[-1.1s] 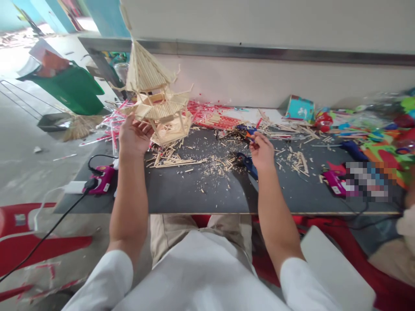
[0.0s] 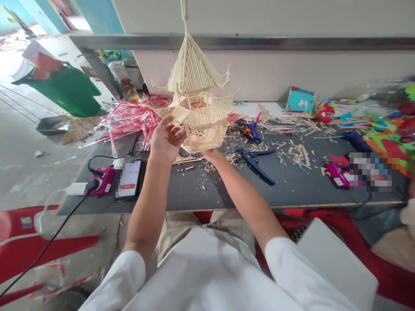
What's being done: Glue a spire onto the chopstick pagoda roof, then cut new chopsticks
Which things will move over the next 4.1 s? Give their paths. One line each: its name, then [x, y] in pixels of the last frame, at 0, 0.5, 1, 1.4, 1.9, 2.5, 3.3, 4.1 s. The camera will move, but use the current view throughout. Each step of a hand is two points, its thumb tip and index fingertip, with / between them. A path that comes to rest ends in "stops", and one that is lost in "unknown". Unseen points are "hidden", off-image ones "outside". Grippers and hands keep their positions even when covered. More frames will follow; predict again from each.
wooden chopstick pagoda: [195, 99] [206, 97] [191, 102] [181, 98] [191, 102] [127, 73] [127, 88] [139, 84]
clear and red plastic wrapper: hidden hidden hidden hidden [235, 157] [270, 165] stops
left hand: [170, 111]/[174, 117] [178, 112]/[181, 119] [164, 122]/[166, 126] [154, 115]/[156, 121] [160, 116]/[164, 118] [107, 96]/[116, 94] [113, 107]/[120, 107] [121, 100]/[128, 101]

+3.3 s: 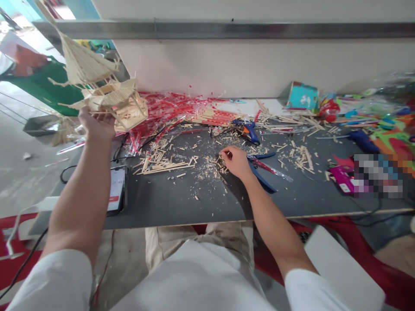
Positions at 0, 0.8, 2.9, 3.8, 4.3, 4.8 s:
wooden chopstick pagoda: [104, 85] [115, 81] [112, 95] stops
blue hot glue gun: [248, 129] [248, 129] [248, 129] [258, 129] [262, 130] hidden
left hand: [90, 107]/[99, 107] [97, 100]/[106, 101] [64, 99]/[64, 101] [197, 167]/[196, 169] stops

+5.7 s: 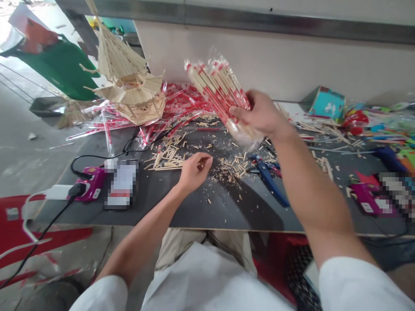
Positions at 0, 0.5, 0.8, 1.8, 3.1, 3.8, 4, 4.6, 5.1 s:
clear bag of wrapped chopsticks: [224, 102] [218, 156] [219, 159] [221, 149] [218, 150] [221, 143] [221, 142] stops
left hand: [212, 159]/[211, 158] [221, 166]/[218, 155] [221, 168]/[219, 154] [216, 156]/[214, 149] [214, 156]/[215, 150] [212, 161]/[210, 162] [212, 162]/[209, 164] [210, 159]/[209, 162] [218, 163]/[209, 163]
right hand: [225, 111]/[231, 106] [217, 160]/[218, 155] [219, 161]/[219, 159] [223, 152]/[218, 147] [218, 168]/[221, 167] [218, 161]/[219, 158] [216, 162]/[216, 162] [215, 158]/[215, 159] [218, 154]/[224, 155]

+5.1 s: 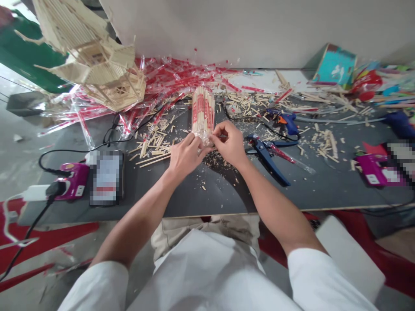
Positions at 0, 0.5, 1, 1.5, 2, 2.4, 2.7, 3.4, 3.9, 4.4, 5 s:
left hand: [209, 147]/[199, 147] [202, 142]/[200, 144] [198, 141]/[203, 139] [195, 140]/[199, 141] [204, 143]/[202, 141] [202, 139]/[198, 142] [197, 135]/[193, 138] [203, 144]/[200, 140] [188, 136]/[186, 137] [191, 136]/[196, 131] [196, 139]/[200, 135]
right hand: [207, 136]/[215, 136] [205, 146]/[205, 142] [207, 141]/[208, 141] [209, 138]/[208, 138] [208, 140]/[206, 142] [208, 137]/[209, 141] [214, 135]/[218, 137] [207, 139]/[211, 141] [225, 134]/[221, 132] [209, 139]/[215, 141] [213, 136]/[216, 140]

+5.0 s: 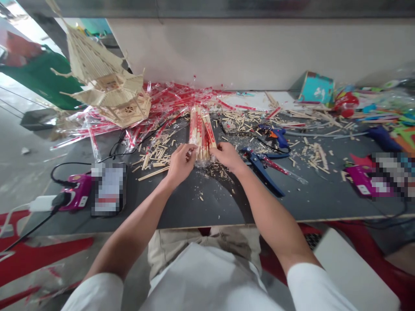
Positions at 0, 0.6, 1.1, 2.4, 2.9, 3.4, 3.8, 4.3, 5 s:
clear bag of wrapped chopsticks: [201, 135] [199, 130] [198, 136] [216, 104] [212, 96] stops
small bunch of red-wrapped chopsticks: [209, 133] [200, 162] [130, 158] [186, 164] [186, 159] [201, 165] [281, 126] [270, 135] [203, 191]
left hand: [195, 152]/[198, 149] [199, 156]/[199, 139] [148, 140]/[162, 156] [195, 148]/[198, 156] [190, 146]/[196, 148] [210, 164]/[209, 173] [214, 175]/[216, 166] [212, 177]/[215, 161] [176, 150]/[180, 150]
right hand: [210, 149]/[213, 153] [198, 169]/[200, 180] [206, 153]/[208, 155] [207, 98]/[216, 100] [201, 106]/[201, 103] [203, 142]/[200, 153] [285, 110]/[273, 135] [275, 120]/[256, 131] [199, 199]/[194, 191]

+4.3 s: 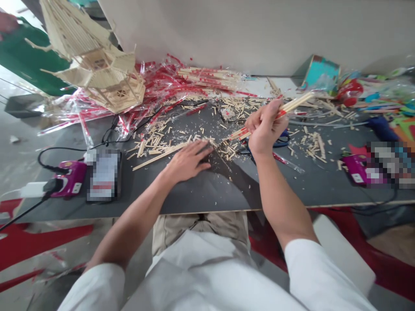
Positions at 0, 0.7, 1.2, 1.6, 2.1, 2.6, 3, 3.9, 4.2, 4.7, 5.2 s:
blue-handled cutters: [250, 150] [250, 150] [250, 150] [250, 150] [250, 150] [250, 150] [250, 150] [250, 150] [250, 150] [261, 150] [283, 151]
small bunch of red-wrapped chopsticks: [270, 117] [200, 178] [198, 140] [201, 116] [198, 120] [200, 178] [200, 134] [201, 145] [209, 172] [210, 170] [212, 170]
left hand: [208, 164]/[213, 148] [172, 136]/[176, 136] [172, 135]/[177, 135] [176, 138]/[180, 139] [166, 131]/[170, 129] [169, 132]/[173, 132] [167, 131]/[171, 130] [172, 131]/[175, 131] [206, 175]/[207, 163] [206, 169]/[210, 167] [207, 169]/[210, 169]
right hand: [278, 100]/[256, 114] [195, 186]/[191, 178] [196, 139]/[195, 144] [199, 118]/[197, 116] [196, 124]/[194, 124] [196, 181]/[193, 182] [196, 133]/[196, 136] [202, 145]/[199, 146] [208, 176]/[208, 170] [266, 161]/[270, 150] [255, 170]/[256, 158]

